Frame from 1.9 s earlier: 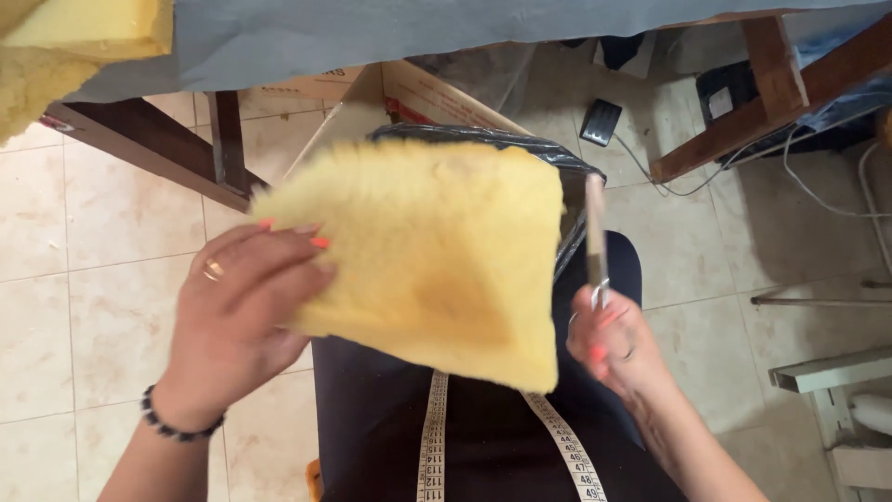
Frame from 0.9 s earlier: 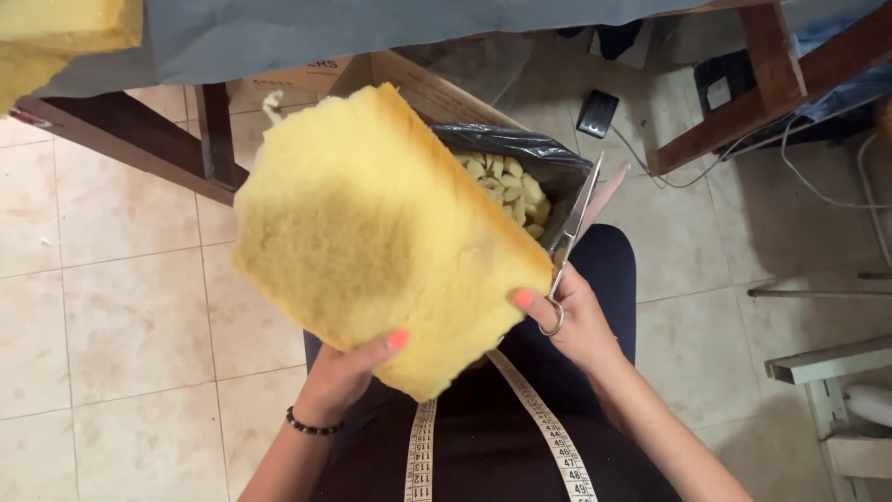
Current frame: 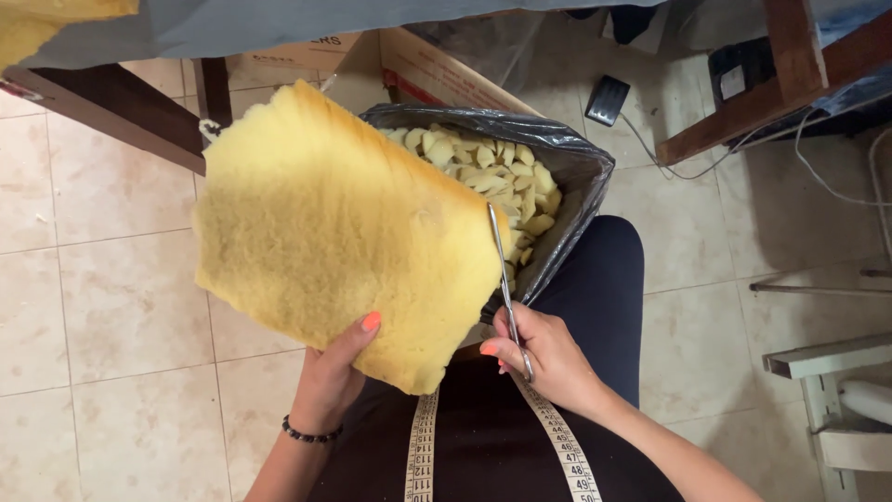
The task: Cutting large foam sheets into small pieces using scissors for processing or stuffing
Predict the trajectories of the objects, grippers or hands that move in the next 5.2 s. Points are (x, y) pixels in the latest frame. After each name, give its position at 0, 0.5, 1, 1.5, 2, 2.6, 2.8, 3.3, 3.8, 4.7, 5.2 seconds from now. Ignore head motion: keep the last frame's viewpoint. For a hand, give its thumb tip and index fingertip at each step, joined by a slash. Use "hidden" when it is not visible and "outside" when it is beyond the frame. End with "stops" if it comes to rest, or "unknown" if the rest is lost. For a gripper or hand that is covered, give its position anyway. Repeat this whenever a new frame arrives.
large yellow foam sheet: (348, 237) (343, 242) (354, 239) (410, 202) (428, 223) stops
metal scissors: (506, 290) (506, 289) (502, 286) (531, 261) (543, 266) (535, 250) (534, 244) (580, 274) (556, 264) (571, 251) (634, 265)
small yellow foam offcut: hidden hidden hidden hidden hidden (548, 174) (527, 160) (502, 162) (541, 196) (538, 181) hidden
left hand: (376, 322)/(378, 292) (369, 327)/(372, 314) (361, 324)/(359, 292) (366, 262)/(300, 231) (546, 235)/(548, 222) (538, 169)/(544, 167) (518, 147)/(533, 149) (492, 149)/(505, 141) (520, 199)/(515, 190) (526, 190)/(529, 175) (342, 268)/(342, 309)
right hand: (482, 346)/(511, 348) (493, 356)/(513, 335) (482, 340)/(505, 345) (506, 313)/(539, 311) (516, 301)/(559, 300) (513, 298)/(551, 302) (515, 296)/(553, 300) (583, 322)/(570, 329) (540, 312)/(537, 309) (556, 287)/(560, 303) (595, 314)/(606, 310)

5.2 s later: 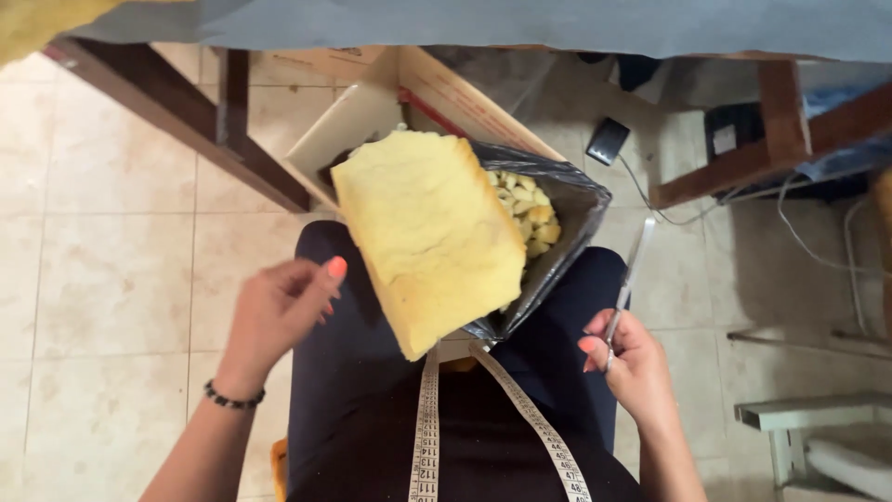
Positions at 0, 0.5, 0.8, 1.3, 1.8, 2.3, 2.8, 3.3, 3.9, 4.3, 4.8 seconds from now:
large yellow foam sheet: (429, 234) (419, 234) (508, 226) (473, 190) (389, 213) (334, 224) (355, 245) (336, 241) (353, 263) (346, 259) (316, 239)
metal scissors: (623, 296) (591, 299) (673, 283) (627, 240) (574, 247) (524, 317) (511, 292) (515, 288) (519, 299) (507, 292) (555, 284)
left hand: (347, 262)/(340, 303) (408, 294)/(407, 296) (390, 321)/(358, 307) (342, 264)/(305, 263) (366, 305)/(373, 263) (353, 301)/(332, 253) (379, 318)/(378, 315) (363, 315)/(366, 309) (375, 343)/(395, 323) (367, 337)/(375, 309) (352, 317)/(339, 277)
right hand: (581, 339)/(592, 336) (571, 356)/(555, 311) (701, 368)/(605, 258) (579, 264)/(576, 214) (517, 288)/(525, 244) (513, 368)/(504, 345) (485, 332)/(497, 350) (502, 339)/(514, 352) (487, 351)/(514, 311) (482, 335)/(507, 343) (510, 349)/(527, 339)

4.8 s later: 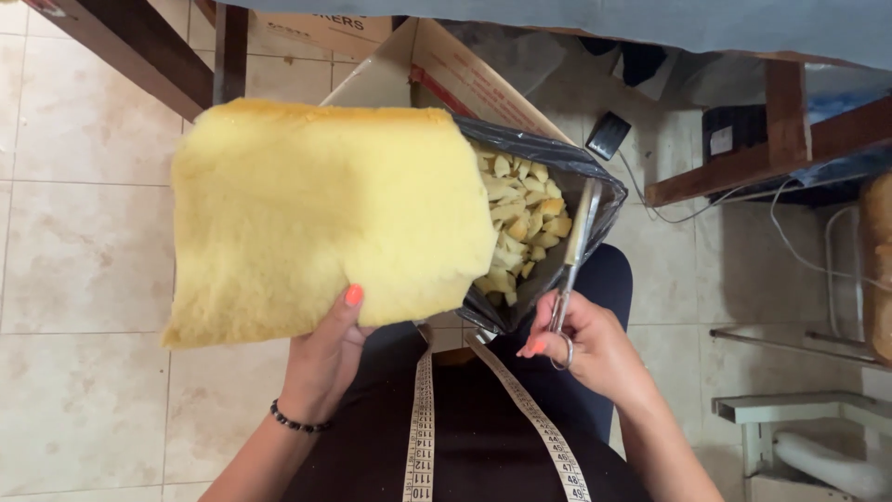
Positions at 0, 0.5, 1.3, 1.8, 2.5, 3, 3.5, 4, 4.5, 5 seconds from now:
large yellow foam sheet: (328, 220) (376, 229) (435, 185) (397, 209) (359, 212) (365, 221) (341, 223) (367, 222) (389, 229) (369, 221)
metal scissors: (569, 276) (596, 284) (602, 232) (611, 212) (522, 281) (515, 289) (522, 290) (547, 301) (541, 281) (538, 265)
left hand: (358, 303)/(344, 261) (374, 309)/(406, 305) (478, 331)/(464, 227) (320, 248)/(306, 208) (297, 272)/(275, 219) (301, 265)/(283, 226) (283, 276)/(258, 227) (303, 274)/(286, 231) (319, 234)/(312, 216) (308, 239)/(292, 220)
right hand: (520, 340)/(537, 331) (608, 360)/(545, 321) (539, 275)/(557, 269) (563, 260)/(563, 231) (511, 342)/(510, 336) (493, 334)/(504, 351) (501, 349)/(516, 351) (524, 372)/(553, 306) (527, 334)/(568, 290) (528, 314)/(562, 291)

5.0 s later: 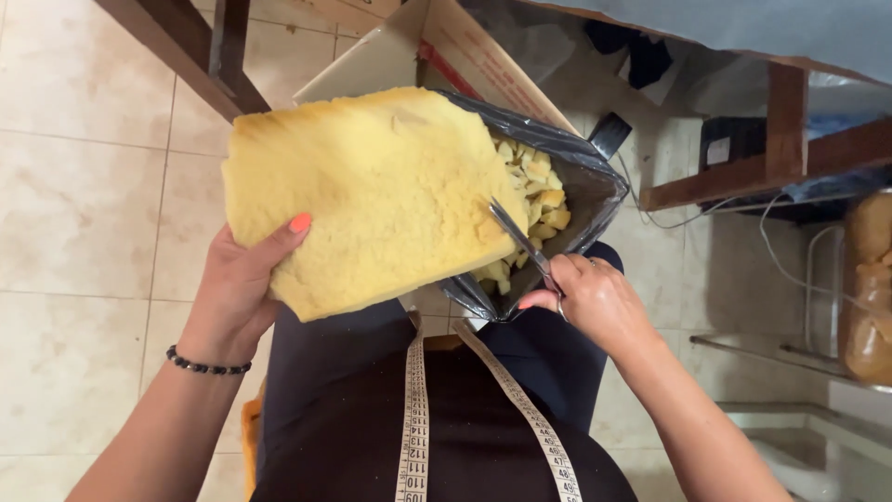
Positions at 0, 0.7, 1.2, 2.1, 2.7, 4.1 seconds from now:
large yellow foam sheet: (374, 198) (374, 206) (376, 206) (378, 204) (404, 175) (378, 193)
metal scissors: (538, 258) (549, 266) (549, 266) (546, 268) (598, 253) (610, 240)
left hand: (310, 211)/(293, 190) (319, 211)/(310, 194) (319, 209)/(313, 193) (339, 208)/(321, 191) (350, 254)/(322, 201) (343, 232)/(351, 187)
right hand: (524, 307)/(560, 287) (543, 303)/(582, 261) (549, 307)/(582, 270) (557, 318)/(591, 280) (630, 314)/(597, 318) (581, 291)/(566, 273)

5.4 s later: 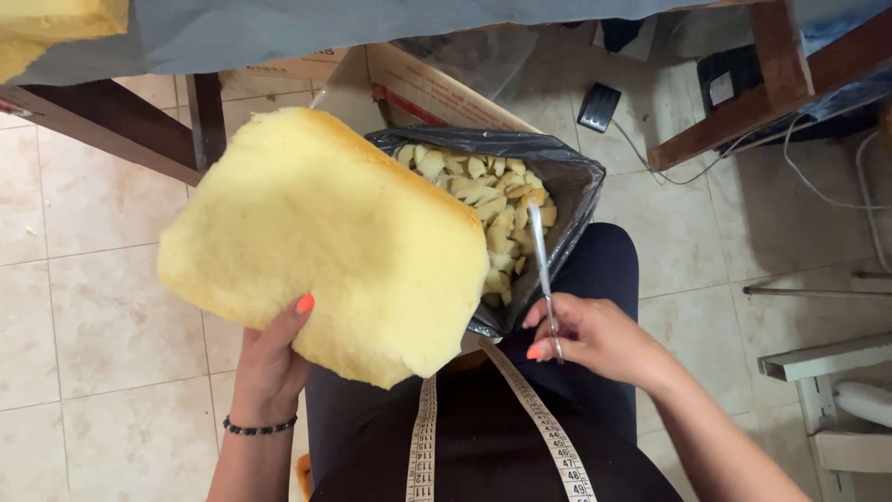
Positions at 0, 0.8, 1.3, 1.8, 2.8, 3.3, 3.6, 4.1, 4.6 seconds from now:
large yellow foam sheet: (328, 244) (345, 248) (345, 254) (334, 239) stops
metal scissors: (544, 279) (518, 290) (516, 287) (542, 316) (524, 288) (523, 306) (508, 297) (505, 292) (508, 307)
left hand: (306, 288)/(301, 249) (330, 302)/(329, 255) (326, 289)/(322, 252) (316, 287)/(310, 249) (331, 299)/(317, 260) (332, 301)/(320, 263) (353, 312)/(332, 277) (347, 303)/(352, 297) (365, 308)/(365, 298)
right hand: (532, 349)/(539, 327) (502, 353)/(526, 325) (501, 334)/(523, 341) (553, 389)/(519, 341) (517, 340)/(529, 347) (536, 366)/(510, 346) (495, 353)/(517, 345) (502, 333)/(509, 346) (486, 366)/(503, 346)

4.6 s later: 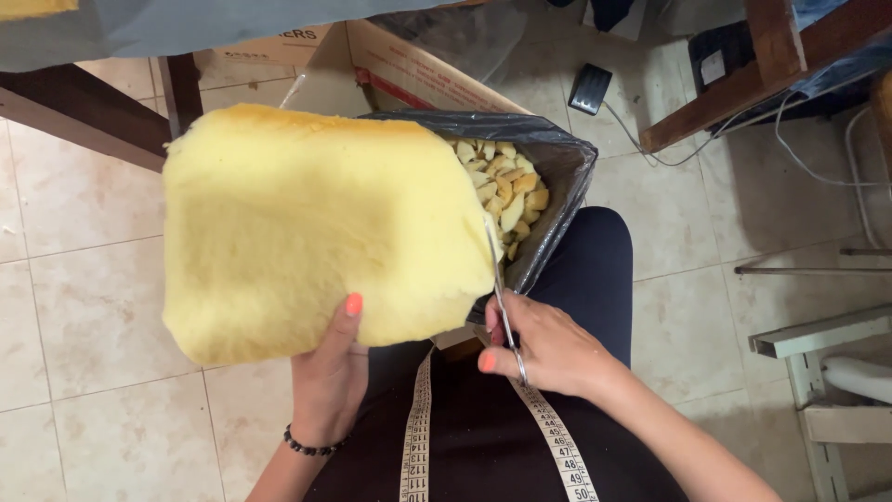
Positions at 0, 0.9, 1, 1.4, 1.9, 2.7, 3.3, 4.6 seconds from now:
large yellow foam sheet: (325, 233) (319, 230) (326, 233) (338, 238) (328, 232) (348, 237) stops
metal scissors: (500, 296) (508, 306) (501, 313) (492, 269) (499, 272) (495, 268) (503, 263) (492, 278)
left hand: (353, 301)/(354, 290) (302, 286)/(307, 248) (306, 286)/(311, 249) (334, 300)/(329, 264) (320, 290)/(306, 243) (333, 288)/(324, 235) (339, 301)/(329, 242) (337, 288)/(338, 243)
right hand: (479, 356)/(496, 335) (545, 351)/(508, 370) (536, 355)/(499, 370) (476, 319)/(492, 323) (497, 323)/(506, 329) (474, 316)/(507, 320) (481, 338)/(525, 292) (473, 312)/(490, 330)

